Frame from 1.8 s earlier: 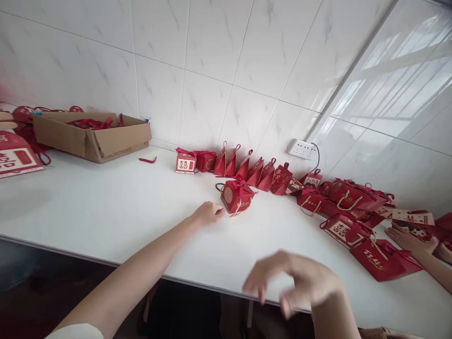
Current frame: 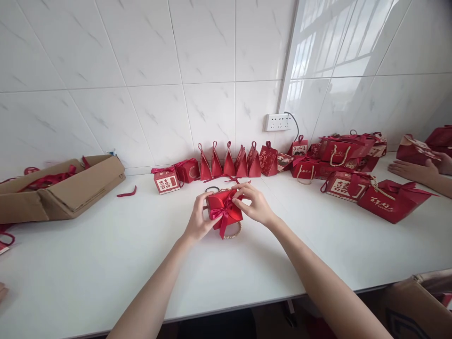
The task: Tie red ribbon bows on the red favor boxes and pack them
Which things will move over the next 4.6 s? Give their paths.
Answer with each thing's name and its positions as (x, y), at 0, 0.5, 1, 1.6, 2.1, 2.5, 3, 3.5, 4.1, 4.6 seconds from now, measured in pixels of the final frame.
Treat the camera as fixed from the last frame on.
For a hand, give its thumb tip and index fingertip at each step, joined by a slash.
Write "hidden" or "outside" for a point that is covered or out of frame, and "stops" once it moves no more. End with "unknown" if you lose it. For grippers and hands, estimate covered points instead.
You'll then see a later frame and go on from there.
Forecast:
left hand: (222, 213)/(213, 194) (221, 210)/(214, 193) (219, 208)/(210, 192) (217, 208)/(208, 191) (219, 202)/(206, 194) (221, 204)/(207, 196) (219, 201)/(207, 194) (217, 201)/(207, 194) unknown
right hand: (233, 199)/(233, 201) (240, 187)/(238, 192) (236, 202)/(241, 201) (233, 221)/(242, 218) (228, 229)/(239, 223) (232, 214)/(237, 197) (230, 196)/(234, 207) (230, 204)/(245, 216) (229, 229)/(242, 233) (224, 219)/(225, 192)

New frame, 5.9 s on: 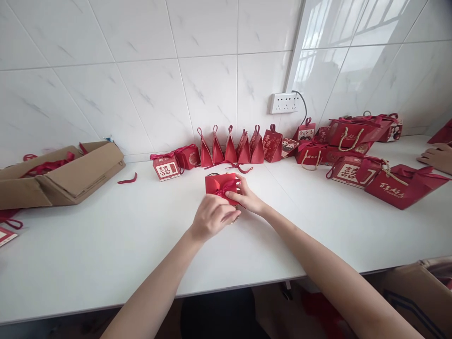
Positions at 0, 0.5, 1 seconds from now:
left hand: (236, 210)/(232, 209) (226, 202)/(223, 207) (209, 186)/(205, 197)

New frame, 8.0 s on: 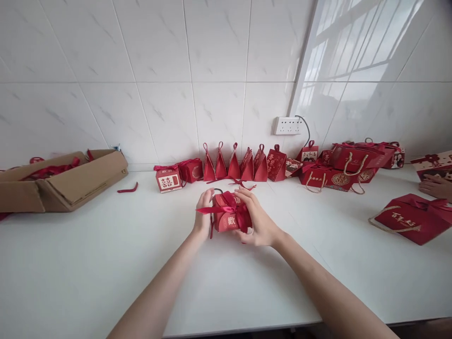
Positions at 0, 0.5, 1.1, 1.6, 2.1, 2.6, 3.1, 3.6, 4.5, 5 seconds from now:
red favor box with cream label and gold-lettered lid: (230, 213) (232, 211) (236, 207) (235, 206) (238, 206) (238, 203) stops
left hand: (207, 187)/(213, 187) (231, 210)/(221, 186) (230, 202)/(224, 186) (226, 200)/(220, 203) (227, 200)/(220, 209) (223, 200)/(217, 199) (218, 202)/(217, 200) (217, 202)/(215, 198) (239, 217)/(241, 220) (238, 217)/(238, 219)
right hand: (233, 228)/(232, 191) (240, 205)/(239, 191) (240, 202)/(242, 187) (239, 201)/(242, 191) (241, 201)/(247, 188) (244, 196)/(246, 197) (248, 195)/(252, 203) (237, 221)/(245, 182) stops

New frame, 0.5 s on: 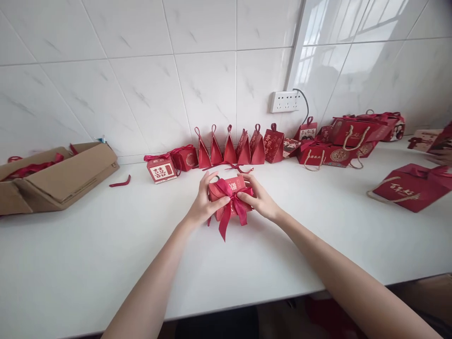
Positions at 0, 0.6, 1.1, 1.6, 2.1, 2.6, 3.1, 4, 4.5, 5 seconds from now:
red favor box with cream label and gold-lettered lid: (229, 198) (233, 193) (232, 192) (235, 192) (235, 189) (231, 189) stops
left hand: (228, 196)/(217, 173) (227, 189)/(220, 173) (222, 186)/(216, 190) (224, 187)/(217, 196) (219, 187)/(213, 186) (214, 189)/(213, 188) (213, 189)/(211, 186) (237, 203)/(239, 206) (236, 203)/(236, 205) (211, 190)/(208, 195)
right hand: (238, 191)/(236, 176) (238, 188)/(239, 172) (236, 187)/(239, 176) (239, 186)/(244, 173) (241, 182)/(243, 183) (245, 180)/(250, 188) (235, 208)/(242, 167) stops

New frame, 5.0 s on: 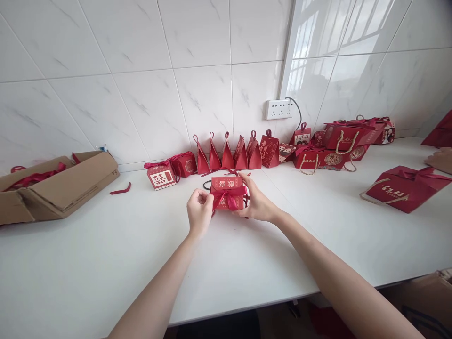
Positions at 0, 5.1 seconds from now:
left hand: (209, 196)/(207, 201) (227, 212)/(229, 212)
right hand: (234, 211)/(236, 172) (346, 157)/(341, 156)

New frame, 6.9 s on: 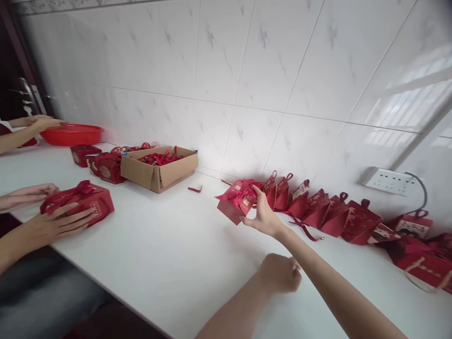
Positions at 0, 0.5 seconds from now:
small red favor box with double-happiness label: (237, 202) (209, 201)
large red hexagonal gift box with ribbon bow: (81, 205) (307, 276)
right hand: (241, 217)/(251, 185) (343, 267)/(326, 224)

